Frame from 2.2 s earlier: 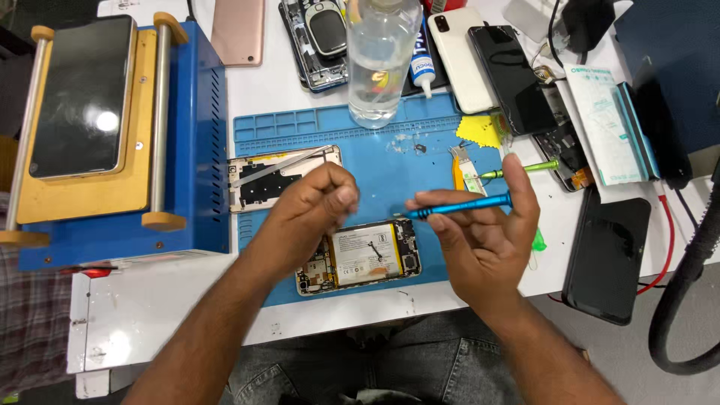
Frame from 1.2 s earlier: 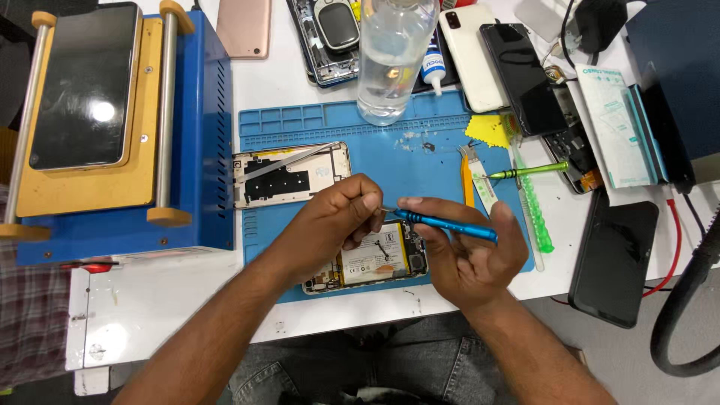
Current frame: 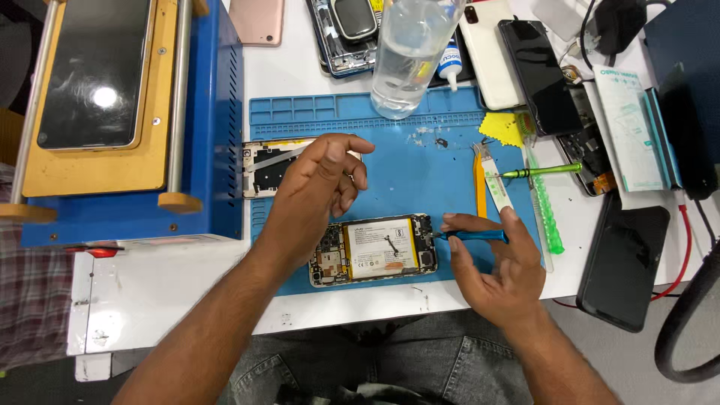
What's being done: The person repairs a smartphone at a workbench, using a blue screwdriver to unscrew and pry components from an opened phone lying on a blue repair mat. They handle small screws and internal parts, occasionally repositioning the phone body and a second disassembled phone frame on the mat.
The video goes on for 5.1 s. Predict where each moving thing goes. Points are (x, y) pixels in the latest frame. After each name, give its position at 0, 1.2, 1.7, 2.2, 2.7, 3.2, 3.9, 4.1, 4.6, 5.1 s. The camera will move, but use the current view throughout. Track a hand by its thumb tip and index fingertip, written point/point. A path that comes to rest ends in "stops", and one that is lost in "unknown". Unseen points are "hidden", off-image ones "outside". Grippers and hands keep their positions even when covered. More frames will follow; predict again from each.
blue precision screwdriver: (470, 235) (463, 214) (506, 236) (501, 234) (496, 233) (518, 235) (513, 234) stops
opened smartphone with exposed battery: (372, 250) (372, 250) (372, 250) (372, 250) (372, 248) (395, 241) stops
left hand: (335, 145)/(369, 155) (361, 163)/(377, 167) (276, 137)/(299, 128) (329, 257)/(335, 217) (333, 288)/(318, 216) (353, 286)/(332, 221) (361, 293)/(338, 233) (359, 293)/(338, 231) (346, 286)/(342, 273) (340, 288)/(344, 277)
right hand: (456, 240)/(503, 204) (447, 225)/(477, 169) (488, 242)/(553, 193) (485, 238)/(541, 190) (481, 238)/(532, 190) (498, 239)/(567, 201) (497, 238)/(559, 197) (495, 238)/(558, 195) (495, 239)/(553, 195) (493, 237)/(552, 193)

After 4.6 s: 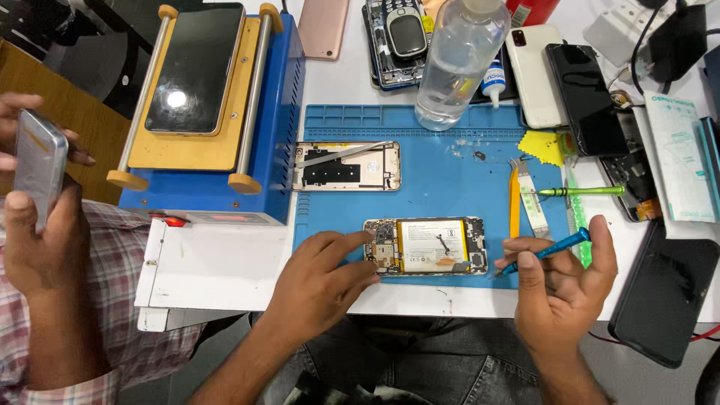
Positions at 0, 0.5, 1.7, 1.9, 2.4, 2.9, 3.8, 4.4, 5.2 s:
blue precision screwdriver: (544, 253) (543, 252) (540, 252) (540, 253) (542, 254) (563, 261) (430, 292) (427, 294) (441, 271)
left hand: (373, 284)/(371, 271) (367, 286)/(373, 276) (338, 181)/(345, 176) (338, 174)/(344, 173) (359, 169)/(355, 163) (338, 283)/(322, 279) (362, 299)/(354, 292) (359, 298)/(352, 292) (378, 313)/(360, 278)
right hand: (527, 257)/(593, 218) (525, 255)/(591, 215) (523, 257)/(586, 218) (522, 258)/(587, 218) (524, 259)/(587, 220) (539, 260)/(626, 238) (413, 302)/(466, 263) (408, 307)/(462, 269) (426, 279)/(469, 239)

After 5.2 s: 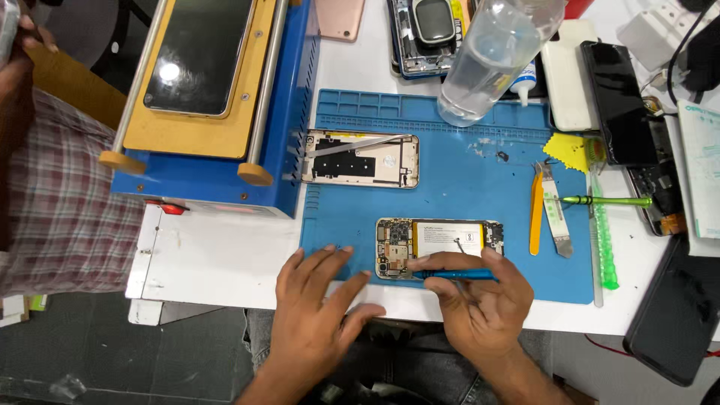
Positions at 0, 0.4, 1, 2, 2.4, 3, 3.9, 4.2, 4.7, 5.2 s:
blue precision screwdriver: (452, 275) (440, 276) (419, 278) (390, 256) (391, 261) (392, 268) hidden hidden (498, 145) (483, 151)
left hand: (380, 312)/(364, 275) (396, 316)/(378, 276) (397, 316)/(381, 275) (399, 315)/(380, 273) (398, 315)/(377, 278) (389, 309)/(374, 282) (389, 308)/(380, 277) (387, 305)/(378, 282) (362, 229)/(366, 215) (345, 154)/(352, 156)
right hand: (434, 280)/(486, 245) (428, 284)/(465, 247) (413, 285)/(427, 254) (389, 278)/(387, 225) (386, 286)/(380, 234) (397, 289)/(387, 238) (399, 288)/(378, 254) (389, 288)/(382, 249) (472, 159)/(538, 83) (463, 162)/(523, 90)

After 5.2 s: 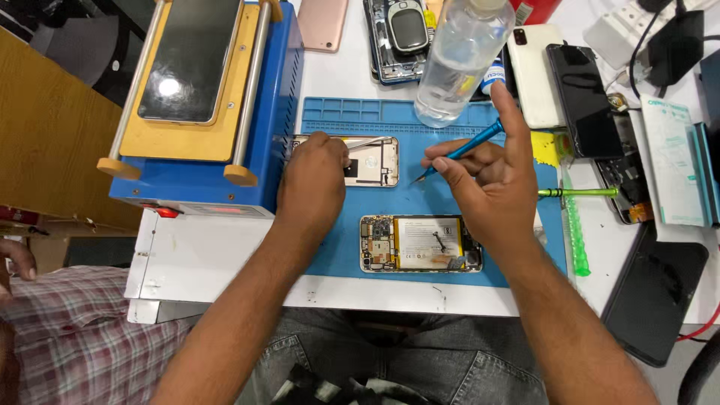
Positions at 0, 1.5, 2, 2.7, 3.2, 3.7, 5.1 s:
blue precision screwdriver: (461, 150) (485, 176) (486, 177) (494, 168) (488, 166) (481, 168) (479, 169)
phone back cover with black patch: (352, 161) (352, 161) (352, 161) (352, 161) (344, 161) (350, 155) (369, 168)
left hand: (334, 158)/(341, 159) (409, 180)/(414, 197) (410, 181)/(414, 197) (385, 190)/(381, 177) (341, 220)/(326, 188) (335, 201)/(345, 186) (313, 175)/(319, 165)
right hand: (443, 160)/(495, 91) (457, 184)/(523, 136) (455, 183)/(521, 139) (464, 172)/(539, 126) (455, 173)/(525, 129) (451, 174)/(521, 126) (447, 177)/(515, 126)

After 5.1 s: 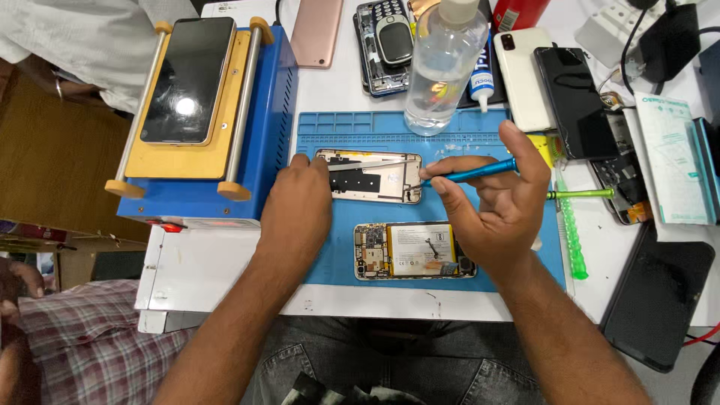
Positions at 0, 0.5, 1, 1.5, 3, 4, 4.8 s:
blue precision screwdriver: (470, 174) (471, 173) (474, 171) (474, 170) (470, 173) (467, 174) (448, 188)
left hand: (314, 186)/(319, 176) (358, 243)/(358, 240) (350, 234)/(360, 224) (356, 245)/(360, 230) (365, 232)/(364, 211) (370, 234)/(365, 218) (380, 296)/(370, 247)
right hand: (440, 183)/(501, 131) (443, 183)/(504, 132) (447, 179)/(503, 129) (445, 180)/(500, 133) (442, 183)/(497, 136) (440, 184)/(495, 137) (427, 195)/(471, 142)

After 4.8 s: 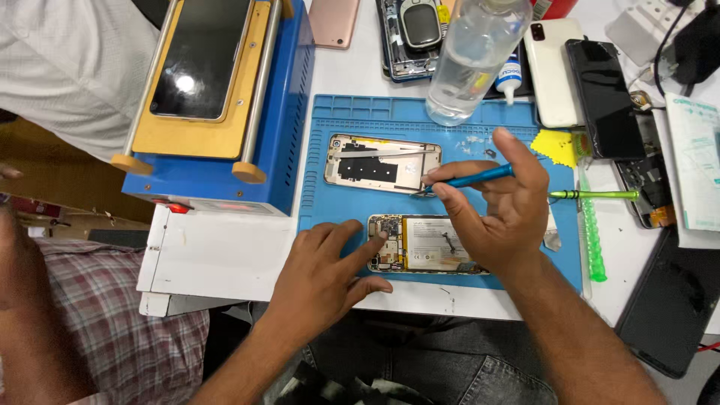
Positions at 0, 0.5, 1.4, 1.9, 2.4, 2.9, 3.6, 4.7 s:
blue precision screwdriver: (467, 181) (447, 189) (408, 206) (400, 205) (391, 204) (381, 203) (382, 200) (384, 196)
left hand: (387, 288)/(379, 238) (392, 287)/(383, 237) (395, 288)/(384, 236) (395, 287)/(386, 237) (393, 282)/(384, 235) (388, 274)/(373, 238) (382, 266)/(365, 229) (380, 265)/(367, 232)
right hand: (442, 188)/(497, 135) (426, 199)/(465, 146) (395, 222)/(402, 169) (390, 227)/(393, 178) (385, 208)/(366, 173) (375, 214)/(361, 179) (370, 218)/(363, 167) (380, 214)/(380, 156)

